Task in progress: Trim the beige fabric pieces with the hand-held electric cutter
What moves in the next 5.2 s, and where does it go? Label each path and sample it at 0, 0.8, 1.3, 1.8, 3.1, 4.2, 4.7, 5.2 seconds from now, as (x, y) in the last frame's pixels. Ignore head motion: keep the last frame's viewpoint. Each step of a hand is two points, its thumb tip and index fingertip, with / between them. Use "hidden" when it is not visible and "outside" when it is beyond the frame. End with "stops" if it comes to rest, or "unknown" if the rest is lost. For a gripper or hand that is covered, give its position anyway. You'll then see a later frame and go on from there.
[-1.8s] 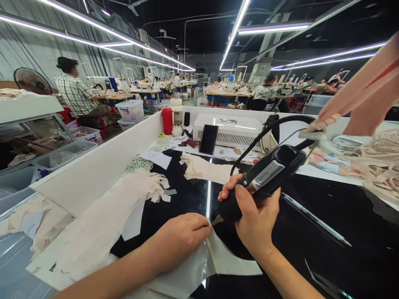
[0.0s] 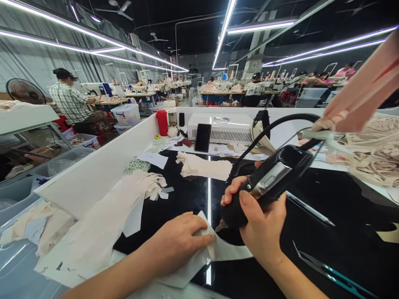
black hand-held electric cutter: (267, 184) (333, 210) hidden (334, 201) (279, 189) (380, 192) stops
beige fabric piece: (196, 256) (199, 242) (203, 239) (203, 238) (197, 237) (199, 251) (202, 228) (205, 179)
left hand: (203, 237)/(214, 241) (218, 250)/(227, 249) (216, 256)/(227, 254) (214, 253)/(229, 253) (212, 252)/(225, 251) (207, 222)/(207, 226) (204, 188)/(204, 179) (191, 160)/(192, 159)
right hand: (234, 188)/(250, 180) (268, 207)/(286, 196) (273, 214)/(293, 206) (248, 201)/(266, 195) (235, 193)/(251, 193) unknown

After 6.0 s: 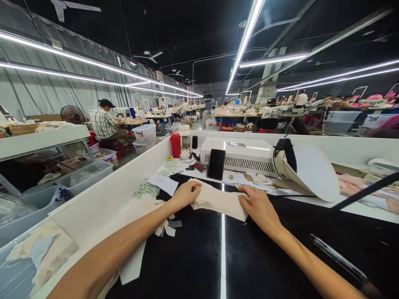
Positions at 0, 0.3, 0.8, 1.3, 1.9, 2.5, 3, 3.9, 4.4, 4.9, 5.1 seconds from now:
beige fabric piece: hidden hidden (121, 242) (132, 236) (196, 274) (192, 278) (193, 275) (218, 270) (217, 274) (219, 277) (218, 274)
left hand: (204, 190)/(201, 186) (180, 189)/(178, 190) (152, 204)/(148, 203) (152, 203)/(150, 198) (192, 242)/(188, 246) (209, 246)/(197, 257) (204, 239)/(199, 254) outside outside outside outside
right hand: (238, 195)/(237, 191) (236, 205)/(230, 200) (223, 235)/(216, 236) (210, 254)/(208, 260) (197, 264)/(190, 249) outside outside (277, 250)/(244, 232) outside/(244, 278) (374, 294)/outside (341, 264)/(361, 241)

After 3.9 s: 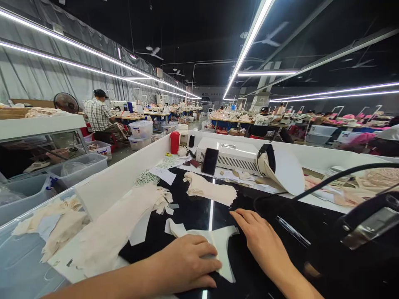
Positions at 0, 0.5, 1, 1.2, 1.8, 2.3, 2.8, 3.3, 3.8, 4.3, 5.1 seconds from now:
black hand-held electric cutter: (368, 231) (368, 231) (334, 225) (326, 218) hidden (274, 231) (274, 233) (266, 229) (252, 229) (252, 228) (250, 224)
left hand: (221, 293)/(220, 267) (219, 290)/(220, 270) (215, 287)/(217, 281) (221, 293)/(221, 284) (231, 291)/(226, 294) (232, 291)/(230, 296) (228, 280)/(229, 284) (223, 289)/(231, 295) outside/(228, 291) stops
right hand: (252, 228)/(229, 215) (255, 253)/(226, 241) (301, 235)/(337, 205) (285, 218)/(300, 207) (274, 257)/(283, 228) (265, 251)/(275, 228) (263, 251)/(277, 229) (265, 251)/(276, 229) (263, 249)/(276, 227) (266, 251)/(277, 228) (268, 240)/(281, 223)

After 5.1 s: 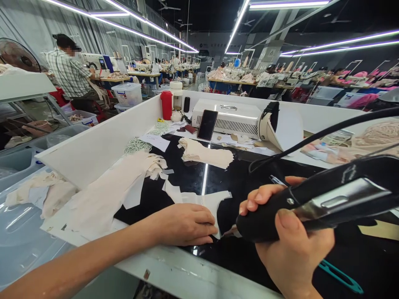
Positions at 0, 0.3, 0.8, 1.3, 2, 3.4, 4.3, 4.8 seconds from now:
black hand-held electric cutter: (327, 199) (320, 202) (319, 202) (318, 203) (323, 200) (307, 199) (320, 212) (331, 178)
beige fabric piece: (198, 200) (199, 200) (198, 200) (198, 200) (197, 200) (198, 200) (199, 206) (193, 216)
left hand: (215, 243)/(217, 234) (215, 242)/(217, 235) (216, 242)/(217, 234) (215, 240)/(215, 232) (215, 240)/(215, 233) (215, 241)/(215, 236) (209, 238)/(212, 239) (222, 234)/(225, 233)
right hand: (272, 200)/(287, 181) (266, 202)/(281, 184) (262, 203)/(278, 185) (262, 204)/(278, 185) (269, 199)/(284, 182) (257, 200)/(272, 183) (264, 214)/(277, 192) (284, 177)/(297, 173)

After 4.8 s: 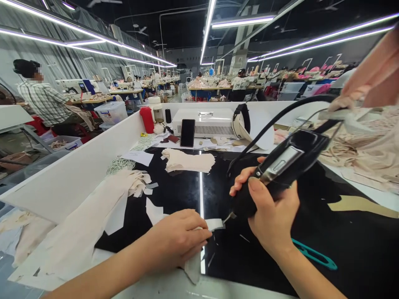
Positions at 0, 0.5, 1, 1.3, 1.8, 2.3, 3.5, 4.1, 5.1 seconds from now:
black hand-held electric cutter: (279, 170) (265, 169) (265, 169) (269, 171) (276, 175) (281, 181) (275, 174) (273, 181) (281, 183)
left hand: (209, 242)/(214, 240) (216, 235)/(219, 224) (214, 234)/(217, 225) (213, 234)/(217, 225) (214, 235)/(217, 225) (208, 237)/(212, 233) (208, 238)/(214, 233) (208, 234)/(213, 231) (206, 234)/(212, 231)
right hand: (245, 176)/(257, 169) (233, 176)/(246, 172) (234, 175)/(247, 171) (237, 176)/(250, 172) (239, 182)/(253, 168) (243, 188)/(258, 173) (239, 178)/(253, 166) (237, 187)/(249, 173) (243, 187)/(256, 176)

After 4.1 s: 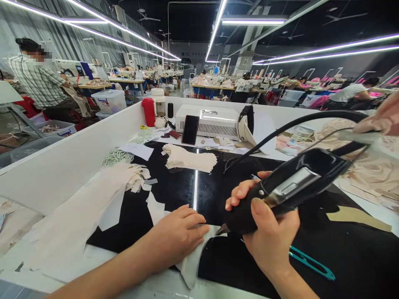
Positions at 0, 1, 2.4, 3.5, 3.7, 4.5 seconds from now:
black hand-held electric cutter: (288, 188) (295, 191) (326, 232) (315, 226) (309, 226) (279, 200)
left hand: (206, 235)/(211, 232) (204, 235)/(210, 232) (207, 272)/(210, 241) (204, 277)/(207, 245) (207, 285)/(207, 245) (209, 290)/(210, 248)
right hand: (247, 191)/(259, 177) (252, 191)/(266, 180) (258, 223)/(281, 206) (253, 220)/(278, 206) (252, 221)/(276, 206) (235, 199)/(252, 185)

